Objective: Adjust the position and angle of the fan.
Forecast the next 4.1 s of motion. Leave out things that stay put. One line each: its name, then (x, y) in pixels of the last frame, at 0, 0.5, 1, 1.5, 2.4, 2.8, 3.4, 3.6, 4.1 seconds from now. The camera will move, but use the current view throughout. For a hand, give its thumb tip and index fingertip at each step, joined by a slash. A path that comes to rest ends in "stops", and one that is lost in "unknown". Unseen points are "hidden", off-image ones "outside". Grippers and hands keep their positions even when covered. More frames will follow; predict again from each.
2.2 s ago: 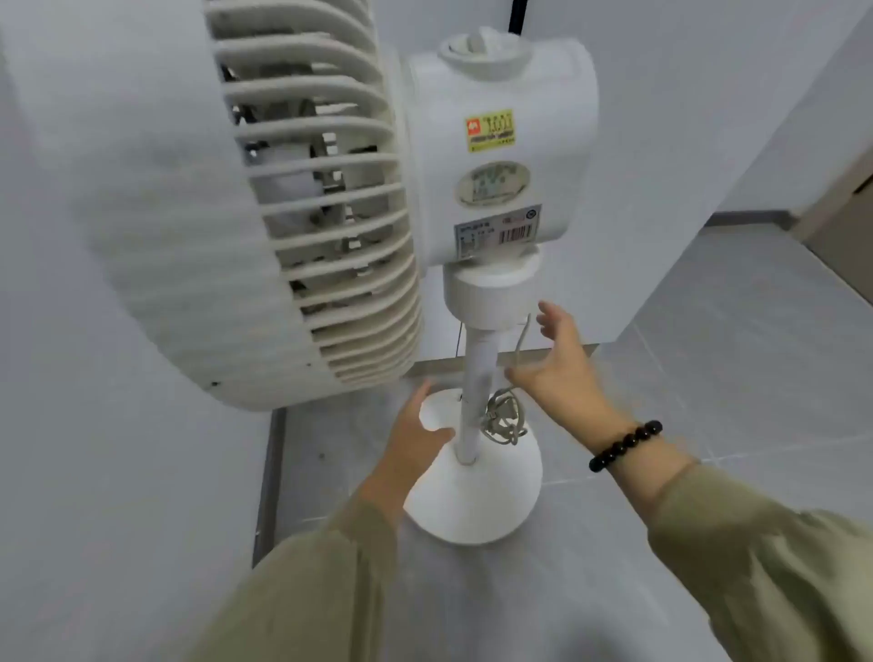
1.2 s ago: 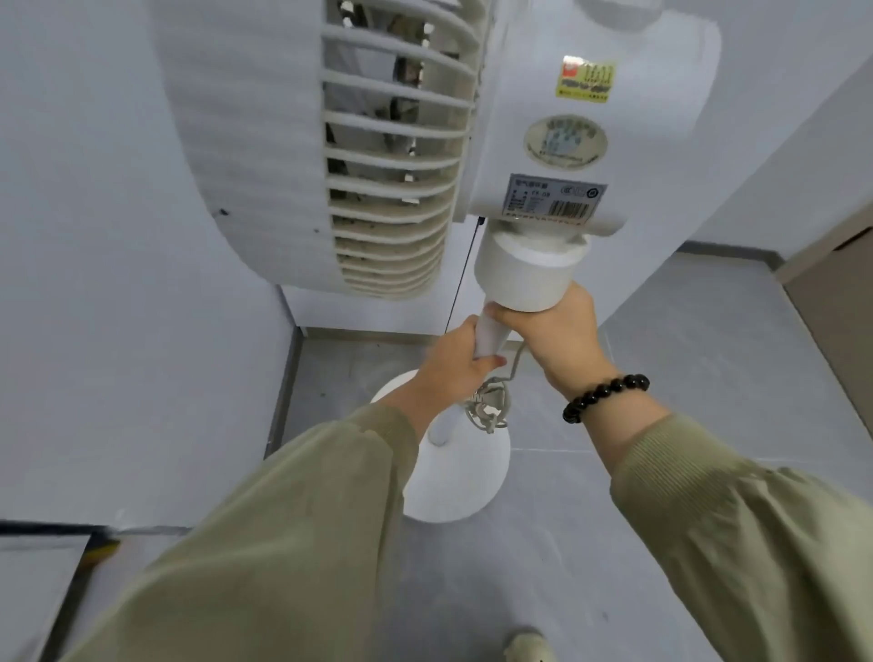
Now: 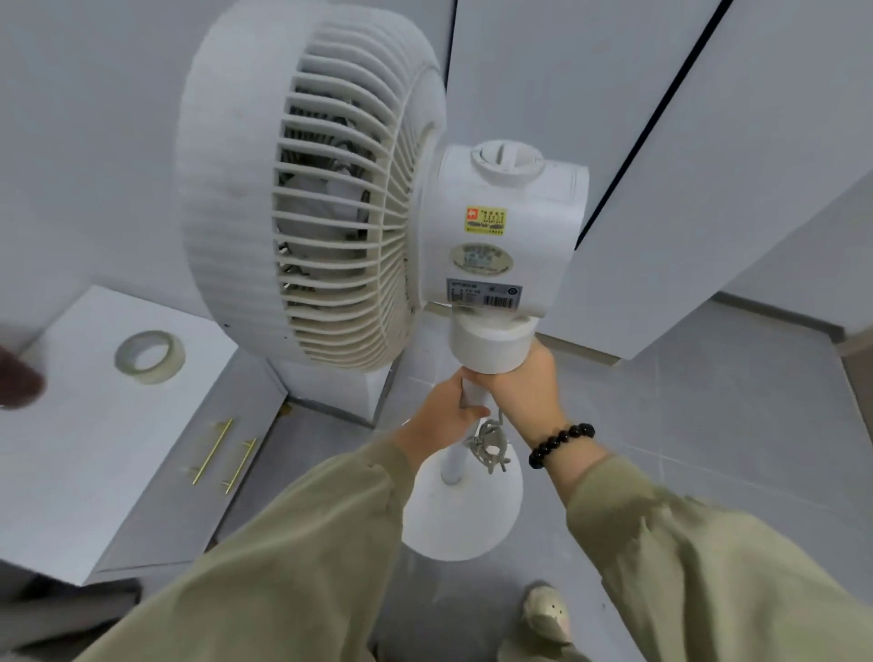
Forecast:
white pedestal fan: (439, 273) (376, 338) (256, 357) (217, 365) (204, 381) (190, 391) (193, 431) (190, 443) (193, 435)
off-white power cord with plug: (488, 445) (407, 504) (335, 503) (304, 467) (304, 487) (307, 507) (312, 564) stops
left hand: (493, 412)/(485, 376) (414, 471)/(414, 439) (325, 468)/(329, 450) (296, 444)/(296, 431) (303, 458)/(298, 442) (289, 456)/(289, 448) (235, 466)/(228, 445) (213, 467)/(214, 464) (108, 390)/(76, 353)
right hand: (466, 361)/(484, 347) (386, 442)/(407, 406) (296, 440)/(312, 422) (266, 422)/(282, 413) (271, 441)/(275, 415) (273, 452)/(276, 435) (234, 428)/(246, 363) (203, 457)/(234, 358) (221, 420)/(234, 364)

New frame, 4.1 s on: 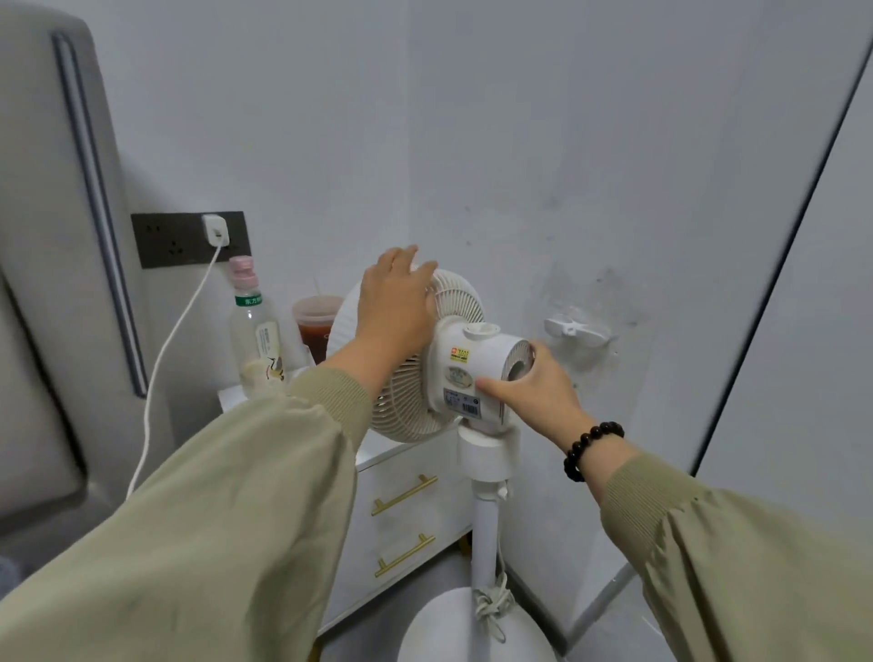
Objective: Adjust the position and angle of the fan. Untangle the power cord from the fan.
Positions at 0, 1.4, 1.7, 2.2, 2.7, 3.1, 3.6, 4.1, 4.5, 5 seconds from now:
white pedestal fan: (445, 388) (476, 410) (480, 415) (452, 416) (464, 416) (425, 446) stops
off-white power cord with plug: (492, 605) (492, 605) (492, 605) (492, 605) (492, 605) (492, 605) (532, 593) (555, 587) (601, 517) (612, 504)
left hand: (430, 288)/(430, 256) (433, 290)/(429, 294) (433, 288)/(420, 314) (396, 283)/(393, 315) (447, 306)/(445, 312) (545, 450)/(540, 428) (517, 568)/(518, 544) (520, 557)/(523, 558) (572, 507)/(565, 523) (589, 492)/(582, 513)
right hand: (479, 378)/(512, 343) (520, 363)/(502, 365) (519, 365)/(501, 371) (495, 366)/(480, 375) (540, 375)/(532, 389) (582, 429)/(574, 439) (580, 507)/(572, 518) (617, 536)/(606, 543) (613, 499)/(602, 510) (612, 514)/(623, 489)

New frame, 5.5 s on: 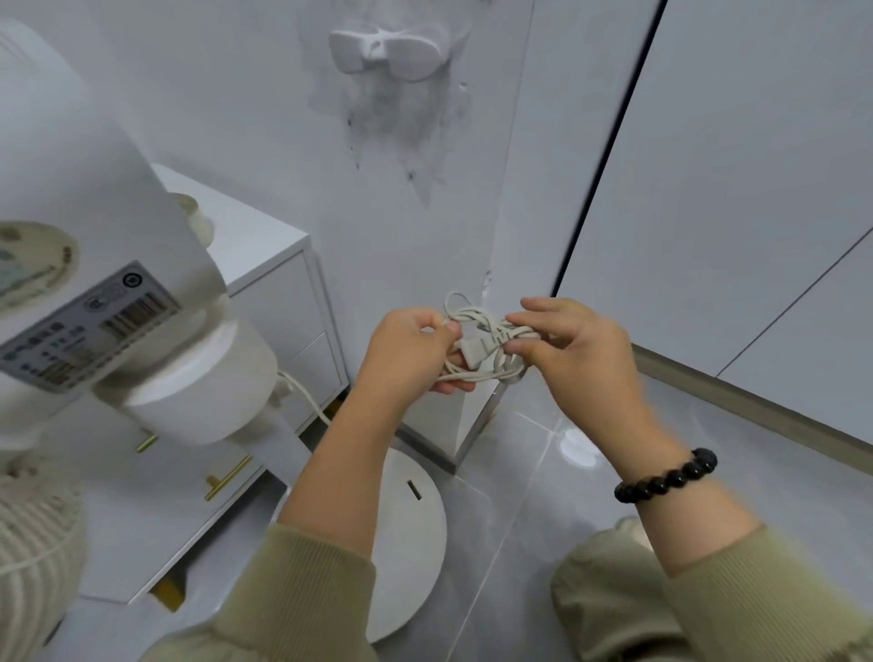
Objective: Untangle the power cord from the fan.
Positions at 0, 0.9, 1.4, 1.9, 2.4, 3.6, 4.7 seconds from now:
off-white power cord with plug: (487, 344) (508, 393) (486, 361) (492, 386) (489, 376) (499, 362) (483, 400)
left hand: (452, 321)/(459, 342) (463, 354)/(474, 372) (444, 337)/(457, 339) (450, 344)/(480, 345) (432, 334)/(463, 335) (454, 313)/(465, 322) (468, 372)/(473, 385)
right hand: (509, 337)/(504, 311) (535, 325)/(527, 336) (508, 371)/(502, 353) (513, 413)/(489, 358) (513, 420)/(490, 349) (549, 316)/(542, 330) (513, 337)/(519, 328)

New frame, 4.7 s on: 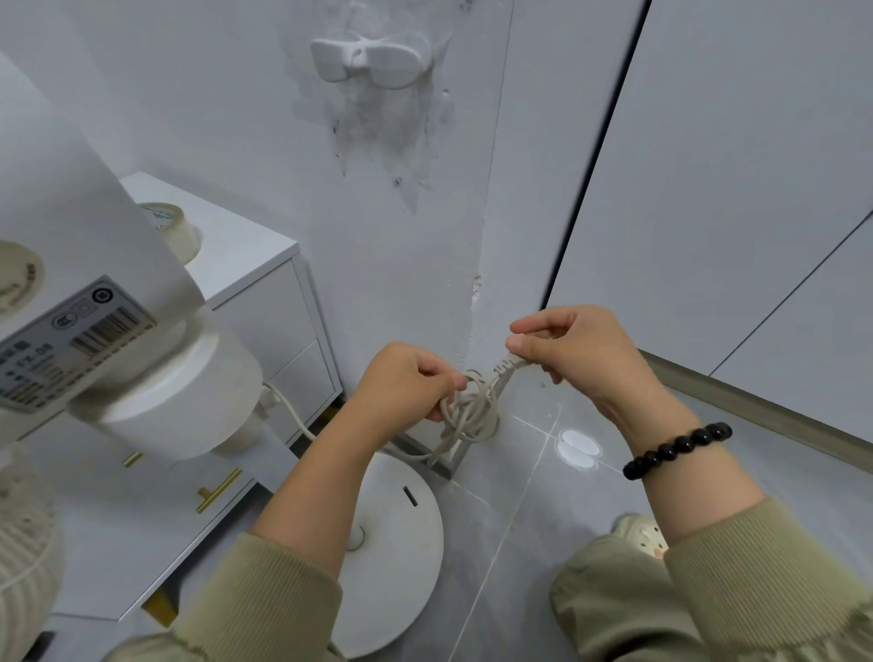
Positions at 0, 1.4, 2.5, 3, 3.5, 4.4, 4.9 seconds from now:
off-white power cord with plug: (472, 407) (462, 358) (461, 376) (464, 355) (459, 341) (465, 364) (475, 373)
left hand: (459, 378)/(464, 391) (450, 376)/(459, 369) (457, 359)/(460, 368) (427, 329)/(444, 350) (360, 304)/(390, 315) (366, 367)/(374, 363) (437, 411)/(434, 422)
right hand: (503, 342)/(508, 334) (489, 364)/(497, 362) (475, 385)/(464, 381) (491, 344)/(491, 349) (508, 368)/(494, 332) (508, 338)/(491, 326) (535, 294)/(523, 311)

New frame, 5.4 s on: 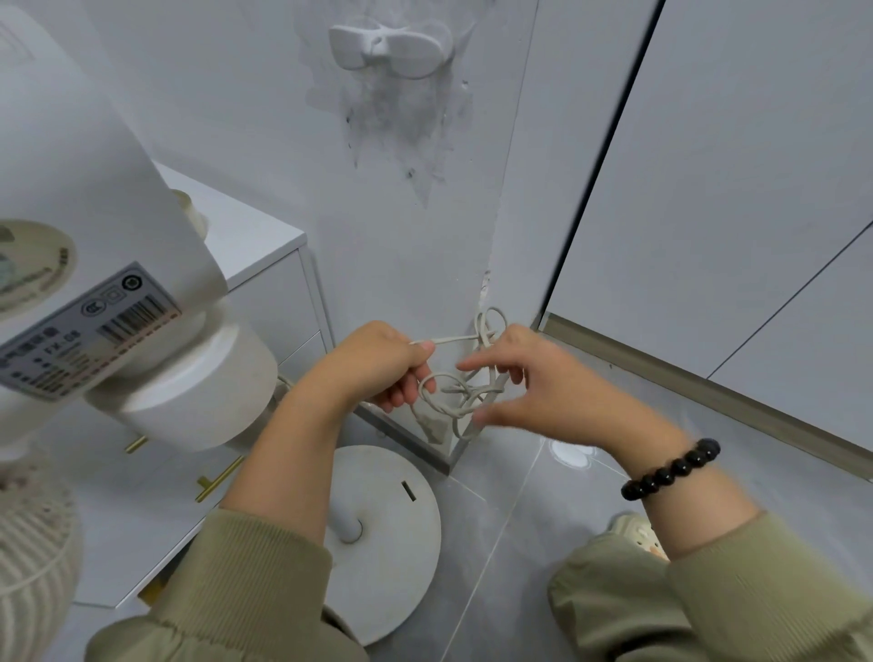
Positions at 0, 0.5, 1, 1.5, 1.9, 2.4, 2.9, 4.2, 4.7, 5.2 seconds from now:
off-white power cord with plug: (464, 385) (479, 372) (480, 388) (458, 406) (448, 400) (451, 362) (456, 361) (447, 424) (449, 431) (467, 417)
left hand: (433, 341)/(434, 389) (431, 334)/(454, 328) (461, 330)/(460, 363) (454, 334)/(457, 360) (453, 331)/(458, 359) (435, 321)/(441, 342) (430, 342)/(436, 353) (459, 331)/(461, 367) (460, 327)/(464, 361) (428, 330)/(455, 333)
right hand: (466, 414)/(449, 365) (494, 337)/(486, 368) (473, 383)/(472, 369) (458, 367)/(474, 376) (476, 352)/(478, 365) (501, 340)/(500, 335) (487, 364)/(475, 375) (505, 366)/(491, 374) (464, 407)/(464, 397) (478, 396)/(468, 398)

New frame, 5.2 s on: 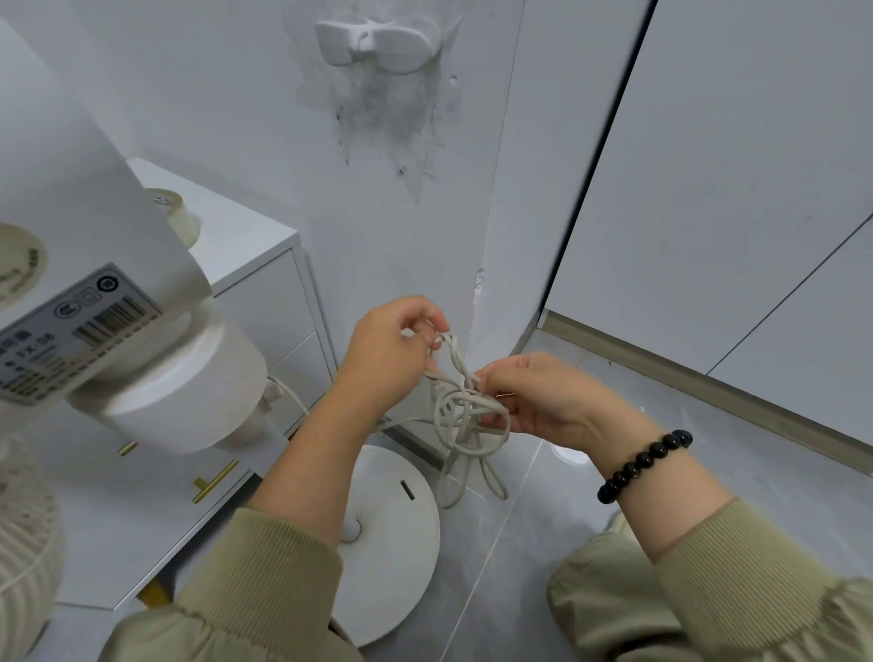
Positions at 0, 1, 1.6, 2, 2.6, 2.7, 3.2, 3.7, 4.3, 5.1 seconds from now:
off-white power cord with plug: (461, 416) (479, 428) (457, 380) (463, 372) (459, 399) (455, 405) (445, 396) (466, 384) (475, 396) (494, 378)
left hand: (421, 328)/(448, 332) (449, 336)/(461, 334) (411, 343)/(425, 349) (407, 336)/(416, 345) (431, 352)/(434, 361) (433, 350)/(429, 370) (402, 337)/(410, 361) (423, 319)/(430, 340) (456, 305)/(445, 335) (414, 291)/(415, 332)
right hand: (472, 395)/(461, 397) (465, 359)/(463, 380) (552, 280)/(568, 320) (558, 303)/(536, 283) (552, 285)/(507, 312) (524, 310)/(487, 326) (538, 308)/(515, 323) (567, 292)/(545, 290) (470, 397)/(484, 408) (516, 362)/(513, 387)

